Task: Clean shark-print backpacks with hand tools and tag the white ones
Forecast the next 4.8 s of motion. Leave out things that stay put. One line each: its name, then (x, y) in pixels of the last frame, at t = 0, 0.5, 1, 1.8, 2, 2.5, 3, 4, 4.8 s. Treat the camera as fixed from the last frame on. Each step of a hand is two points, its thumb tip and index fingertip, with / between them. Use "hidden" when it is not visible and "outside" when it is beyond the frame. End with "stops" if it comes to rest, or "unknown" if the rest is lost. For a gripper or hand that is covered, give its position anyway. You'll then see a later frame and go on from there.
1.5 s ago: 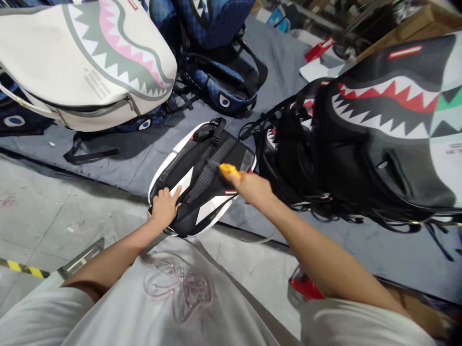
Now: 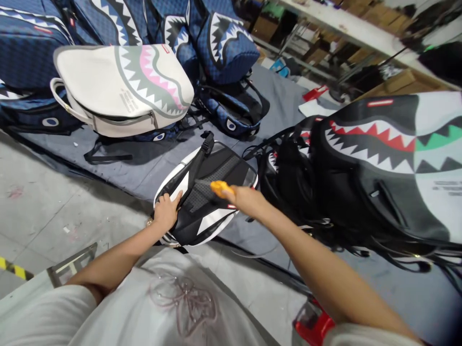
white shark-print backpack with black back panel: (205, 193) (204, 192) (205, 191) (207, 193) (211, 193) (208, 188) (208, 188) (212, 185) (215, 187)
orange air blow gun: (221, 189) (243, 197) (274, 249) (269, 249) (232, 273) (208, 260) (209, 257) (190, 274) (190, 270)
left hand: (179, 208)/(182, 191) (189, 212)/(189, 193) (206, 220)/(207, 211) (208, 216)/(210, 206) (181, 201)/(182, 194) (179, 192)/(182, 198) (175, 183)/(190, 199) (186, 185)/(197, 198) (204, 228)/(223, 217)
right hand: (227, 187)/(234, 192) (247, 197)/(251, 203) (286, 242)/(284, 257) (267, 254)/(268, 259) (235, 280)/(237, 285) (206, 266)/(209, 273) (207, 260)/(208, 266) (187, 280)/(187, 286) (190, 276)/(185, 279)

